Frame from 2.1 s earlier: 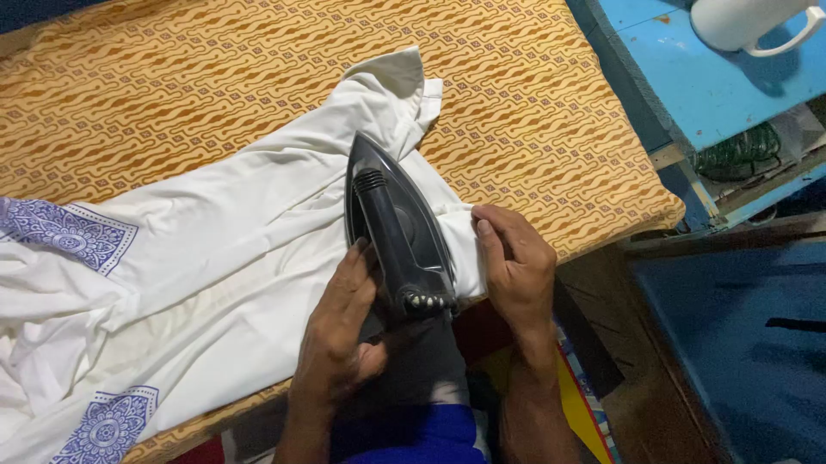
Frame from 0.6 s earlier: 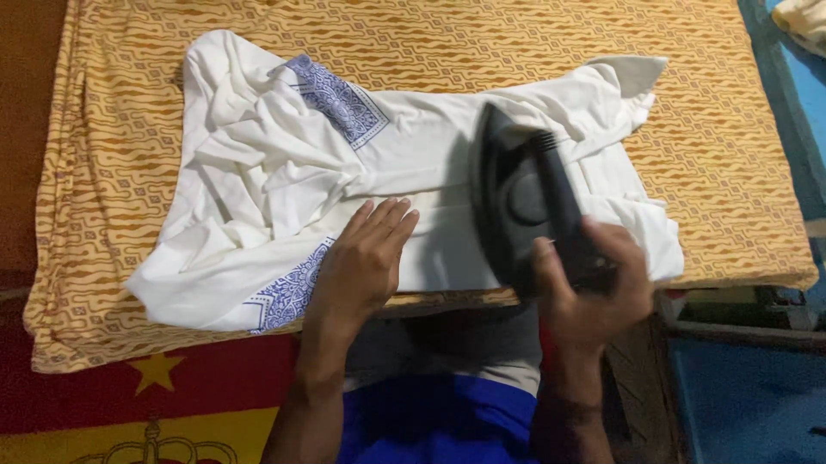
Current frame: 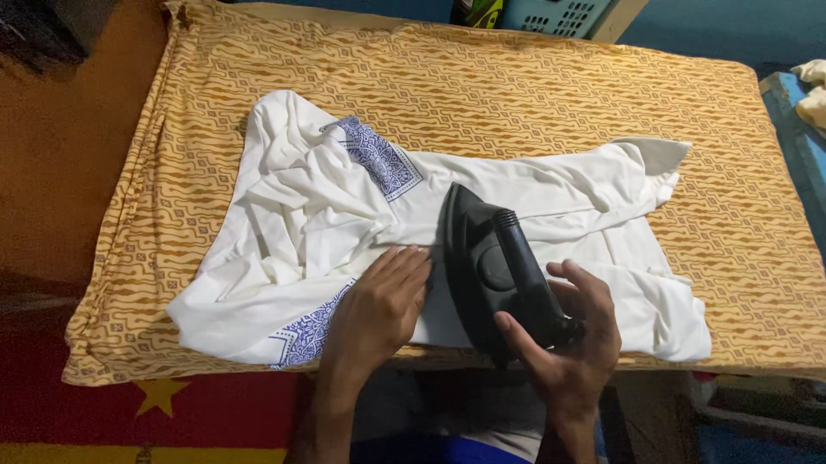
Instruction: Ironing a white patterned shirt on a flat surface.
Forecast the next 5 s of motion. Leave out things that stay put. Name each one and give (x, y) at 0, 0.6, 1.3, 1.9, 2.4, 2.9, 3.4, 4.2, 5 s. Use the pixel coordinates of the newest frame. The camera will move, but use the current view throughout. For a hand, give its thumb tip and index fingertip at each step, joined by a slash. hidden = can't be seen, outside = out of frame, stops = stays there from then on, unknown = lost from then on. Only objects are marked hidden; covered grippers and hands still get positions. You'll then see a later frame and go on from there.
black clothes iron: (497, 277) (508, 277) (548, 271) (499, 270) (547, 267) (535, 268) (530, 261) (601, 271) (506, 254)
left hand: (422, 291)/(428, 263) (427, 292)/(431, 264) (433, 285)/(432, 255) (426, 289)/(429, 258) (435, 293)/(428, 262) (430, 291)/(424, 260) (429, 287)/(425, 257) (422, 284)/(419, 255) (386, 271)/(381, 246)
right hand: (500, 316)/(569, 264) (509, 317)/(550, 271) (551, 298)/(598, 271) (505, 306)/(543, 275) (547, 294)/(594, 272) (538, 299)/(583, 272) (532, 297)/(580, 270) (597, 290)/(652, 275) (519, 284)/(558, 254)

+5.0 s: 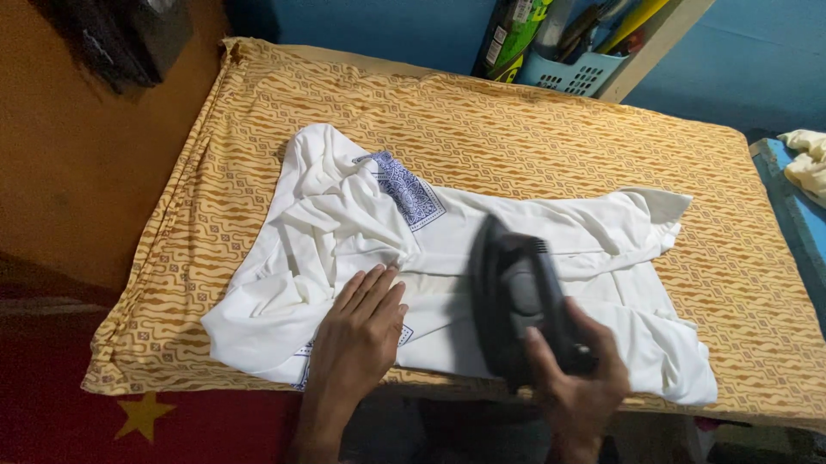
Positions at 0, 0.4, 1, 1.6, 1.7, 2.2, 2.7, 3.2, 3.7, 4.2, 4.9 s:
black clothes iron: (519, 302) (578, 309) (519, 312) (539, 312) (539, 315) (506, 293) (540, 305) (558, 305) (499, 301) (591, 315) (511, 314)
right hand: (532, 332)/(569, 305) (584, 340)/(632, 320) (530, 349)/(570, 320) (527, 356)/(620, 301) (532, 352)/(607, 304) (506, 325)/(551, 286) (543, 332)/(586, 302) (555, 335)/(603, 308) (499, 333)/(540, 303) (584, 334)/(637, 319) (513, 343)/(557, 317)

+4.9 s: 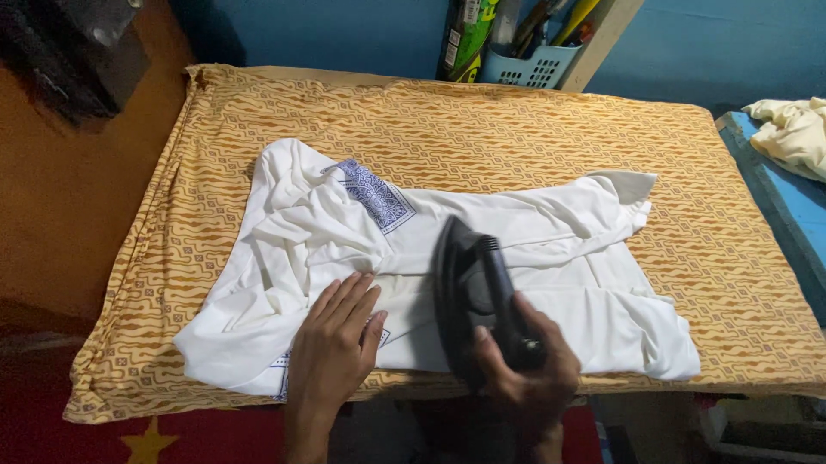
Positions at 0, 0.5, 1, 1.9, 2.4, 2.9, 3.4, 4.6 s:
black clothes iron: (480, 299) (568, 300) (432, 301) (560, 303) (441, 299) (554, 297) (520, 296) (553, 299)
left hand: (383, 316)/(375, 288) (382, 313)/(373, 287) (357, 321)/(367, 291) (379, 313)/(370, 287) (371, 319)/(369, 287) (375, 315)/(368, 288) stops
right hand: (485, 327)/(523, 297) (564, 318)/(611, 299) (436, 334)/(468, 293) (557, 322)/(604, 302) (446, 336)/(478, 296) (555, 318)/(602, 299) (521, 322)/(567, 298) (553, 318)/(599, 299)

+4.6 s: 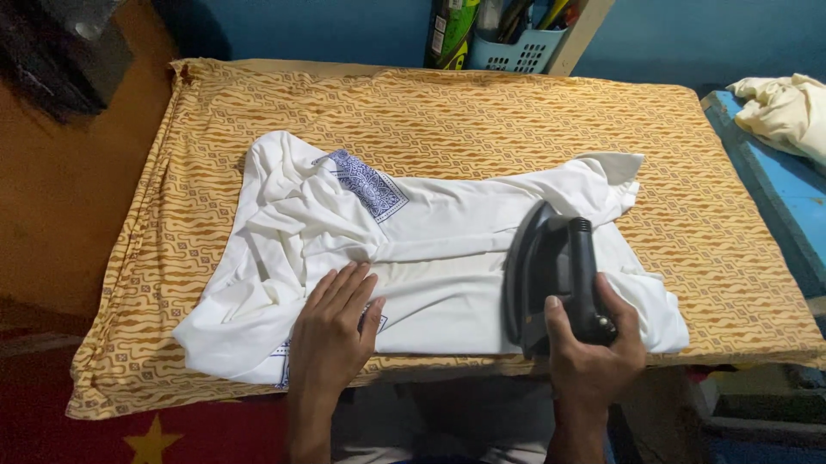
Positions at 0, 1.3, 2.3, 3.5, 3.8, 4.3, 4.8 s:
black clothes iron: (556, 281) (544, 280) (575, 285) (561, 271) (548, 273) (461, 276) (543, 267)
right hand: (556, 299)/(602, 279) (545, 300)/(590, 276) (576, 300)/(626, 283) (563, 287)/(610, 268) (550, 292)/(595, 271) (465, 307)/(504, 273) (543, 283)/(588, 261)

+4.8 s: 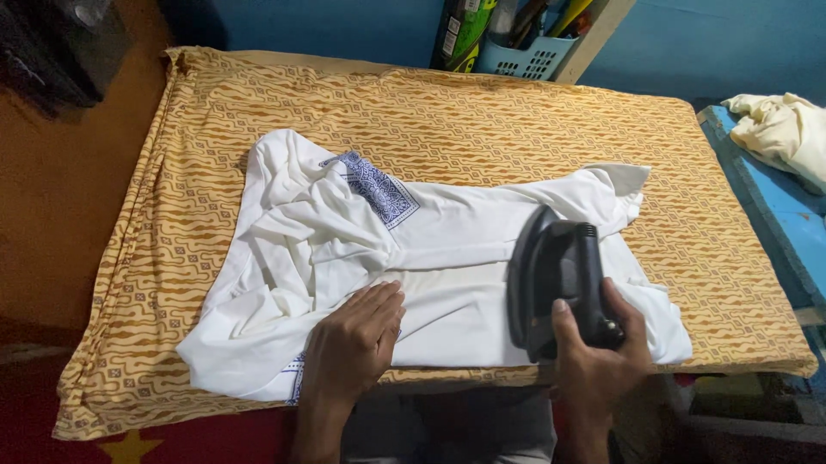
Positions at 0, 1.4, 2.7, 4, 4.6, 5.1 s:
black clothes iron: (561, 286) (548, 286) (538, 284) (504, 285) (556, 286) (554, 294)
right hand: (562, 302)/(608, 282) (550, 307)/(594, 286) (540, 303)/(584, 280) (506, 313)/(545, 284) (558, 307)/(603, 287) (554, 318)/(599, 295)

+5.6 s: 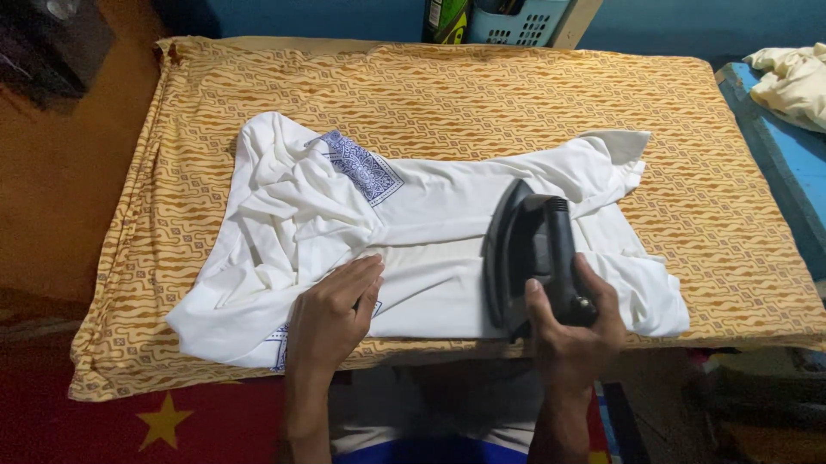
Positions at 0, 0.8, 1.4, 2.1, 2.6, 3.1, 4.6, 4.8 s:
black clothes iron: (536, 258) (537, 261) (575, 265) (542, 259) (547, 260) (561, 269) (488, 283) (509, 277)
left hand: (379, 281)/(381, 264) (378, 282)/(380, 265) (377, 279)/(379, 263) (428, 291)/(430, 268) (428, 291)/(430, 271) (425, 293)/(427, 273) stops
right hand: (535, 282)/(579, 259) (534, 286)/(580, 262) (572, 283)/(621, 261) (545, 282)/(588, 257) (548, 285)/(592, 258) (558, 288)/(604, 265) (487, 304)/(527, 272) (511, 296)/(552, 268)

